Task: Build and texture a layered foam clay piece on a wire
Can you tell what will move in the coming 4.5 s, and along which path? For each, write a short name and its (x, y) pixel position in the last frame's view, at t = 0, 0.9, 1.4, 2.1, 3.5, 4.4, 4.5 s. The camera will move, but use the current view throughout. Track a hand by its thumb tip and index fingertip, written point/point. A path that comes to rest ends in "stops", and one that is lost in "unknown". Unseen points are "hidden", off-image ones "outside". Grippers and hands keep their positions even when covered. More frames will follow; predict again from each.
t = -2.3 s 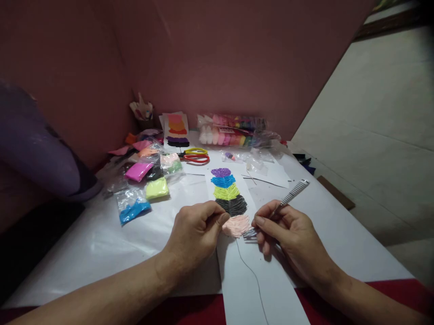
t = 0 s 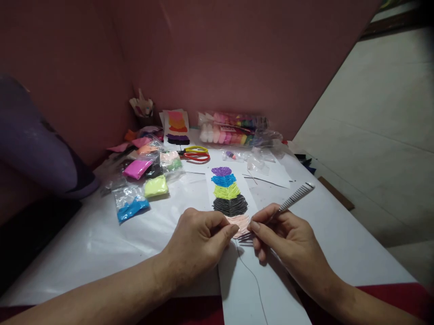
metal fork: (275, 214) (282, 211) (293, 205) (320, 192) (254, 191) stops
left hand: (234, 227)/(227, 249) (228, 208)/(218, 235) (225, 203)/(217, 228) (211, 190)/(205, 201) (221, 158)/(194, 169) (134, 127)/(127, 126) (116, 129)/(111, 127)
right hand: (247, 219)/(256, 225) (251, 217)/(259, 224) (262, 207)/(268, 210) (289, 192)/(280, 187) (273, 176)/(273, 177) (266, 179)/(270, 186) (266, 181)/(268, 187)

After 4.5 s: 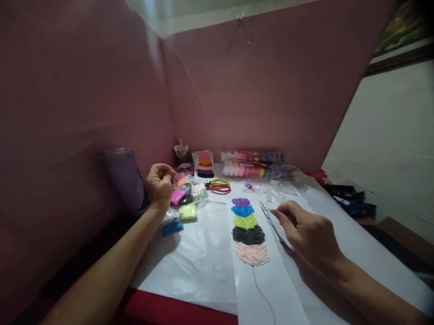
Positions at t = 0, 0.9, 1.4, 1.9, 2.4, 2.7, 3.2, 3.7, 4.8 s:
small bag of hot pink clay: (178, 195) (178, 195) (178, 194) (187, 184) (239, 226) (240, 224) (238, 219) (239, 223) (243, 223)
left hand: (173, 172)/(171, 171) (173, 181)/(175, 179) (182, 201)/(180, 189) (192, 191)/(190, 170) (235, 223)/(247, 211) (235, 224)/(249, 211) (230, 224)/(244, 205) (232, 227)/(245, 207) (238, 232)/(249, 211)
right hand: (275, 211)/(280, 217) (269, 214)/(277, 226) (269, 214)/(276, 225) (269, 215)/(276, 227) (262, 233)/(253, 226) (262, 230)/(255, 222) (260, 225)/(257, 216) (262, 226)/(260, 224) (260, 225)/(265, 236)

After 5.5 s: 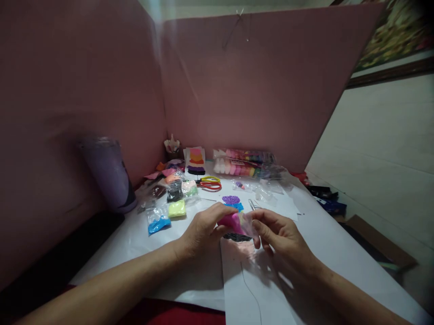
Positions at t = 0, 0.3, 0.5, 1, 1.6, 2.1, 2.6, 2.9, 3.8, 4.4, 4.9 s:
small bag of hot pink clay: (236, 223) (236, 225) (242, 216) (231, 223) (231, 220) (225, 225) (238, 232) (235, 234) (233, 241) stops
left hand: (235, 225)/(239, 214) (234, 220)/(236, 209) (247, 240)/(235, 232) (236, 247)/(235, 259) (224, 242)/(219, 249) (237, 252)/(235, 262) (235, 222)/(238, 220) (236, 224)/(237, 227) (235, 223)/(237, 230) (234, 222)/(237, 227) (234, 223)/(237, 222)
right hand: (252, 217)/(245, 222) (250, 227)/(252, 235) (252, 238)/(249, 241) (253, 247)/(243, 251) (256, 234)/(251, 238) (247, 244)/(229, 233) (253, 233)/(242, 223) (249, 237)/(238, 223) (245, 242)/(235, 234) stops

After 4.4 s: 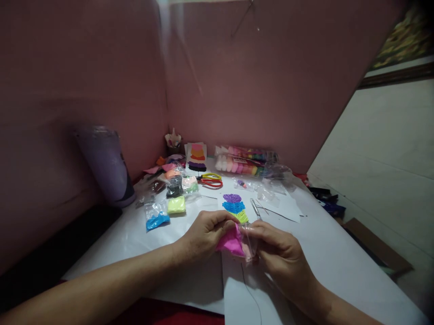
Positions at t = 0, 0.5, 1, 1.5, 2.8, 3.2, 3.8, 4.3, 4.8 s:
left hand: (236, 222)/(239, 228) (237, 223)/(240, 222) (243, 223)/(234, 231) (242, 226)/(234, 232) (240, 218)/(233, 230) (237, 213)/(230, 229) (235, 213)/(228, 229) stops
right hand: (251, 243)/(239, 233) (247, 243)/(237, 232) (245, 238)/(237, 230) (244, 237)/(236, 225) (240, 237)/(237, 237) (241, 239)/(235, 233) (241, 243)/(239, 248) (239, 244)/(229, 239) (239, 241)/(242, 251)

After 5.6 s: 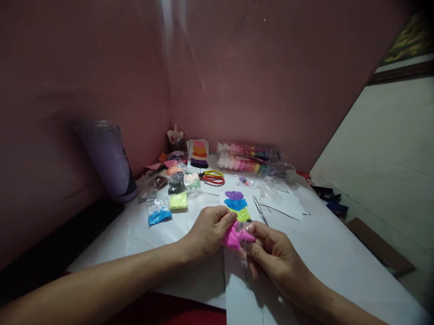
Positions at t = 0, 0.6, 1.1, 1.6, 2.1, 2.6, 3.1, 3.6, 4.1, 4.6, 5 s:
small bag of hot pink clay: (236, 236) (233, 231) (231, 228) (230, 228) (227, 220) (227, 219) (226, 216) (224, 215) (228, 221) (232, 231) (234, 233)
small lump of hot pink clay: (250, 237) (250, 229) (251, 226) (252, 231) (262, 218) (262, 219) (261, 219) (271, 213) hidden hidden hidden
left hand: (239, 213)/(229, 229) (237, 208)/(227, 223) (235, 206)/(226, 221) (232, 207)/(224, 221) (228, 200)/(220, 216) (227, 199)/(220, 216) (228, 196)/(219, 213) (225, 196)/(218, 213) (231, 200)/(222, 217) (235, 208)/(227, 224) (236, 211)/(228, 226)
right hand: (238, 237)/(245, 251) (245, 228)/(243, 228) (246, 228)/(245, 224) (244, 230)/(246, 233) (261, 217)/(251, 212) (262, 212)/(255, 217) (258, 217)/(253, 210) (260, 213)/(261, 204) (250, 224)/(246, 224) (240, 234)/(236, 228) (240, 239)/(237, 246)

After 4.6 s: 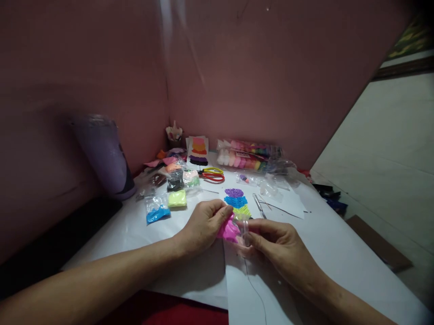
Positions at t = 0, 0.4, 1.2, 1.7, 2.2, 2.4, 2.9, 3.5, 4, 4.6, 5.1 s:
small bag of hot pink clay: (233, 229) (234, 232) (234, 232) (233, 232) (233, 233) (233, 234) (233, 231) (231, 229) (225, 219) (173, 171) (165, 185)
small lump of hot pink clay: hidden hidden (254, 234) (258, 234) (255, 241) (256, 242) (256, 236) (264, 228) (258, 226) (249, 229) (254, 222)
left hand: (235, 206)/(227, 222) (237, 209)/(228, 225) (236, 208)/(229, 224) (237, 210)/(230, 225) (238, 209)/(228, 224) (239, 210)/(230, 225) (238, 208)/(227, 223) (236, 205)/(227, 222) (228, 196)/(220, 212) (173, 167)/(176, 171) (237, 206)/(241, 206)
right hand: (241, 232)/(236, 227) (240, 237)/(237, 245) (243, 234)/(240, 241) (239, 233)/(244, 239) (243, 240)/(239, 246) (243, 239)/(243, 248) (240, 237)/(237, 235) (247, 221)/(248, 229) (252, 221)/(245, 218) (246, 226)/(242, 218) (252, 219)/(246, 216)

